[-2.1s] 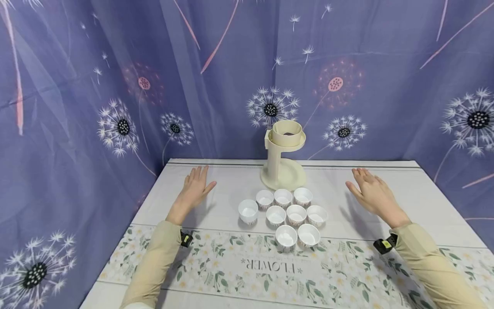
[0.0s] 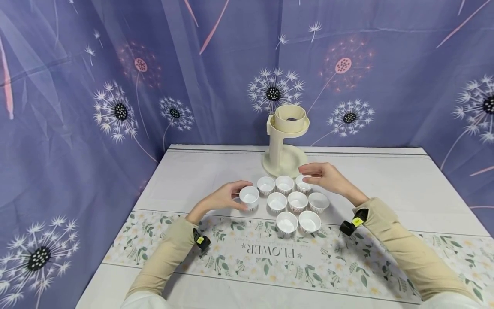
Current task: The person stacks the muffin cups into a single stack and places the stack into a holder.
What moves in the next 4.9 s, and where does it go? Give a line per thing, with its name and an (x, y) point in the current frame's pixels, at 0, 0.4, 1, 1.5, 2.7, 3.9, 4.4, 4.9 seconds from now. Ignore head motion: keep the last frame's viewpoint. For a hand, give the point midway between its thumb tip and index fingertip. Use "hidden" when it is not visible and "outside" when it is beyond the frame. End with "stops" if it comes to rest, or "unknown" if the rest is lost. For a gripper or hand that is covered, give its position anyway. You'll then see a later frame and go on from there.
right hand: (303, 174) (297, 177) (287, 178) (278, 178) (268, 184) (266, 182) stops

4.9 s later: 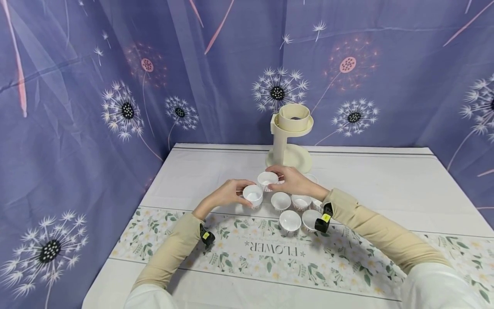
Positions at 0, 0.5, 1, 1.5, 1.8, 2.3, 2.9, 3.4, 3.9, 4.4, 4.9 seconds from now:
white paper muffin cup: (268, 181) (265, 183) (262, 186) (258, 188) (255, 188) (252, 190) stops
right hand: (270, 179) (267, 182) (264, 185) (259, 187) (256, 187) (253, 189) (254, 192) (257, 191) (257, 192) (261, 189) (270, 181)

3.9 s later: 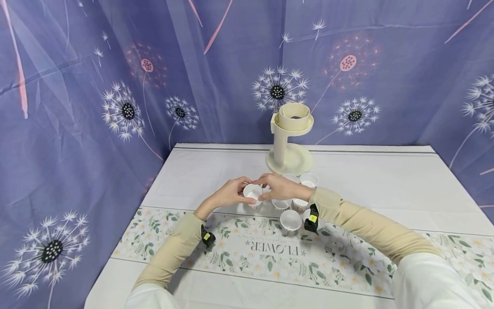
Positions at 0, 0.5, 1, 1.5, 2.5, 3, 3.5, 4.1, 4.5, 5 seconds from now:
white paper muffin cup: (290, 179) (290, 179) (290, 179) (290, 179) (289, 183) (289, 182) (286, 179) (281, 179) (276, 180) (270, 182)
right hand: (258, 191) (261, 189) (270, 181) (280, 178) (289, 180) (289, 180) (286, 176) (281, 177) (275, 179) (271, 180)

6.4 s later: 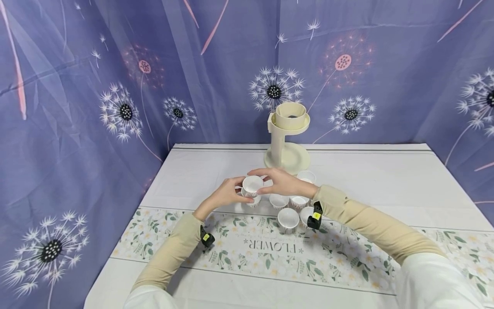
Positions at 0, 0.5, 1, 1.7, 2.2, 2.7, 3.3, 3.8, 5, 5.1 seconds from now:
white paper muffin cup: (279, 201) (279, 201) (279, 201) (279, 201) (279, 201) (279, 201) (279, 201) (277, 200) (270, 184) (269, 183)
right hand: (254, 183) (252, 186) (255, 185) (258, 187) (269, 181) (276, 191) (276, 199) (277, 198) (270, 182) (269, 181)

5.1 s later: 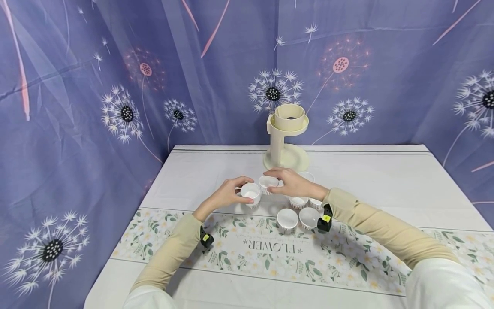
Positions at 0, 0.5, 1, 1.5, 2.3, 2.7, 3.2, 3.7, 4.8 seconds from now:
white paper muffin cup: (269, 184) (267, 181) (263, 182) (257, 183) (251, 185) (250, 186) (250, 190) stops
right hand: (268, 182) (266, 179) (262, 179) (256, 181) (250, 182) (250, 185) (253, 187) (255, 188) (265, 189)

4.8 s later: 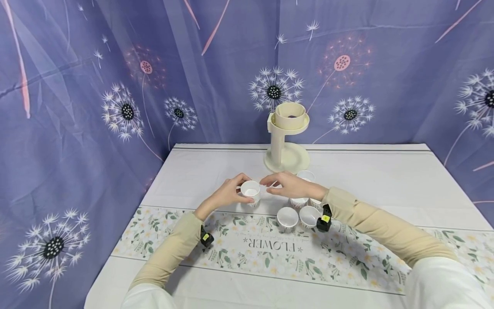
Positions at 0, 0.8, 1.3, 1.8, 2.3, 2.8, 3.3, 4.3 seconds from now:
white paper muffin cup: (287, 219) (287, 219) (287, 219) (287, 219) (287, 219) (285, 218) (282, 212) (278, 201)
right hand: (266, 188) (273, 195) (277, 200) (281, 211) (286, 217) (287, 217) (282, 211) (278, 201)

